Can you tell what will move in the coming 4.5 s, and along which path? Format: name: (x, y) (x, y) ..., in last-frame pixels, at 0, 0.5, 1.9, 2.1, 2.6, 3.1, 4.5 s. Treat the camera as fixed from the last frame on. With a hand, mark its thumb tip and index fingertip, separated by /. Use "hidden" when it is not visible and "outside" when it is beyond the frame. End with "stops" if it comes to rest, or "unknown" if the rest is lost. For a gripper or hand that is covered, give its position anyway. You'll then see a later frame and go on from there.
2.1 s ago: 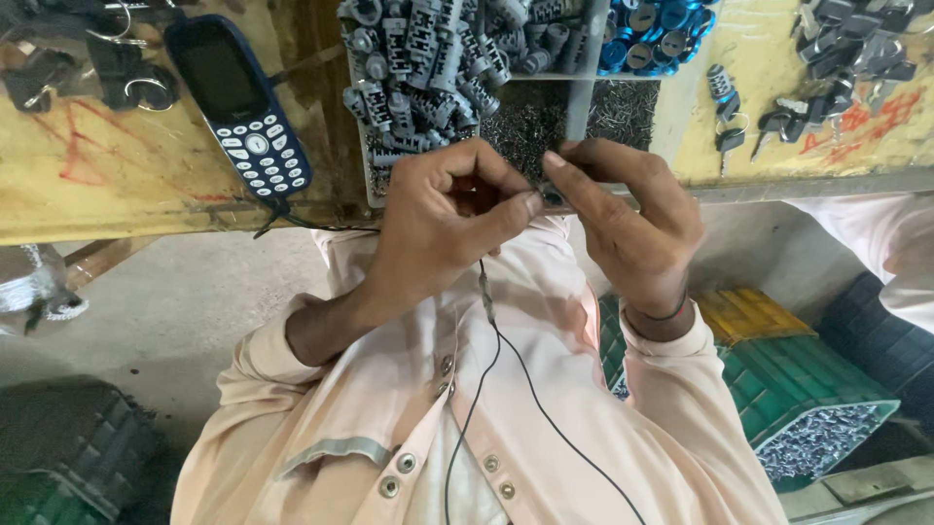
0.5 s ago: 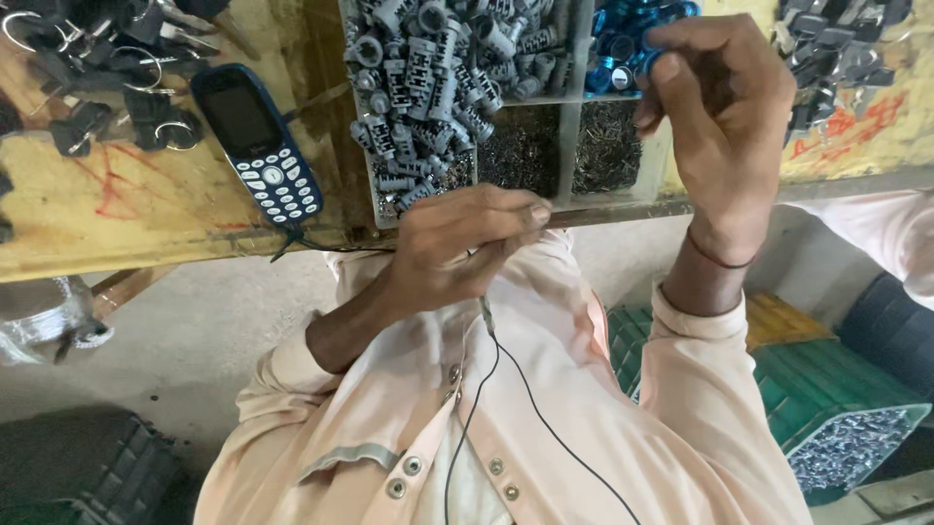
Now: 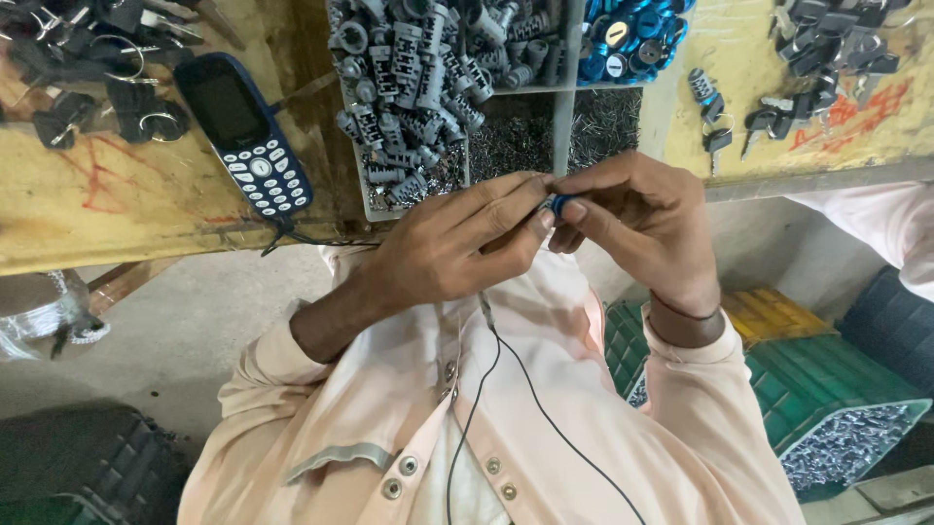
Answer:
blue lock cap: (555, 204) (558, 231) (537, 211) (551, 209) hidden hidden hidden
pair of black-headed keys on a ring: (768, 120) (768, 120) (543, 174) (561, 188) hidden hidden hidden
left hand: (530, 228)/(526, 220) (550, 241)/(556, 205) (527, 222)/(529, 177) (547, 224)/(539, 186) (448, 191)/(452, 178) (443, 198)/(442, 192) (518, 219)/(533, 200)
right hand: (574, 212)/(572, 192) (587, 242)/(593, 149) (547, 232)/(583, 182) (536, 248)/(551, 164) (526, 171)/(533, 151) (532, 168)/(531, 153) (543, 211)/(538, 215)

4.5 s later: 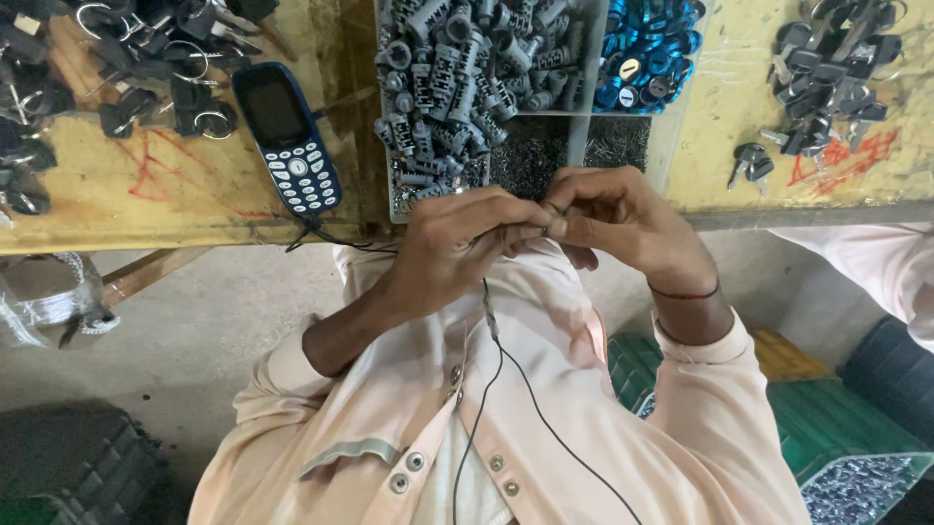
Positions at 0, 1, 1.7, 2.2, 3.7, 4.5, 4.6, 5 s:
grey lock cylinder: hidden hidden hidden hidden (552, 205) (538, 227) (544, 227) (555, 211)
left hand: (529, 232)/(545, 214) (523, 215)/(522, 205) (532, 210)/(543, 202) (528, 221)/(539, 209) (536, 224)/(531, 223) (533, 236)/(538, 218) (533, 237)/(539, 226) (526, 241)/(551, 220)
right hand: (552, 227)/(547, 230) (610, 179)/(625, 172) (550, 221)/(562, 210) (557, 225)/(566, 214) (578, 198)/(557, 184) (618, 119)/(620, 98) (648, 79)/(663, 68) (643, 160)/(657, 131)

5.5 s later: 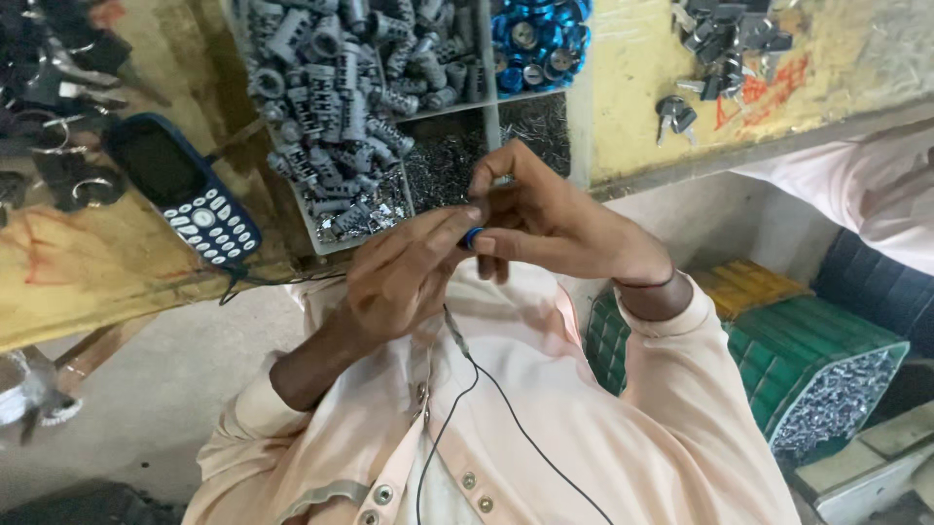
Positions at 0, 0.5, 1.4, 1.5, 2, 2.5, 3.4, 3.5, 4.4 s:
blue lock cap: (473, 238) (489, 223) (484, 230) (492, 240) (621, 99) stops
pair of black-headed keys on a ring: (674, 115) (680, 122) (528, 223) (531, 232) (633, 120) stops
left hand: (468, 243)/(468, 210) (480, 227)/(485, 203) (469, 244)/(475, 210) (480, 254)/(488, 220) (423, 201)/(421, 188) (411, 209)/(403, 201) (459, 211)/(467, 188) (453, 215)/(467, 181) (460, 222)/(456, 198)
right hand: (489, 245)/(491, 208) (671, 125)/(683, 102) (528, 229)/(509, 171) (531, 239)/(509, 184) (637, 103)/(635, 63) (482, 166)/(487, 154) (495, 198)/(482, 202) (494, 193)/(479, 195) (480, 201)/(473, 175)

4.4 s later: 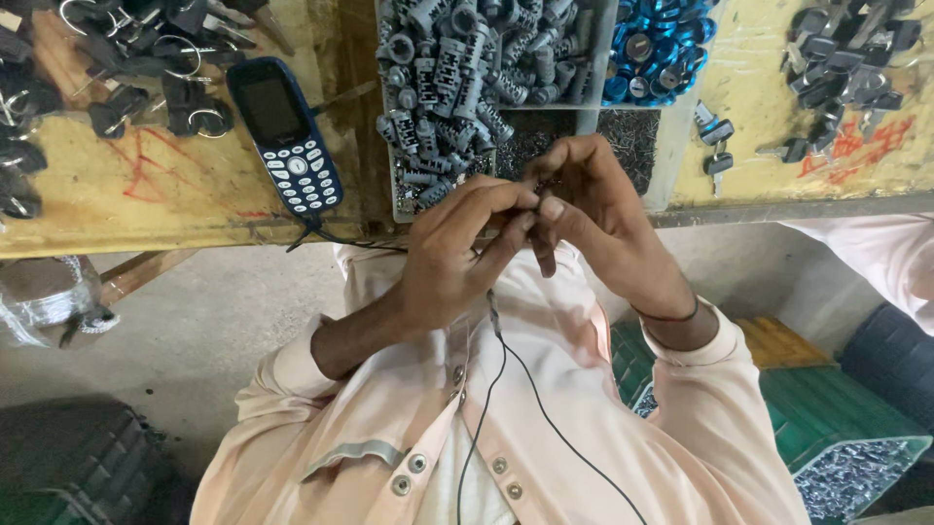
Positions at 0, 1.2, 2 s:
left hand: (522, 220)/(526, 196) (541, 221)/(550, 207) (530, 236)/(539, 226)
right hand: (552, 203)/(550, 177) (572, 217)/(574, 208) (552, 66)/(568, 48)

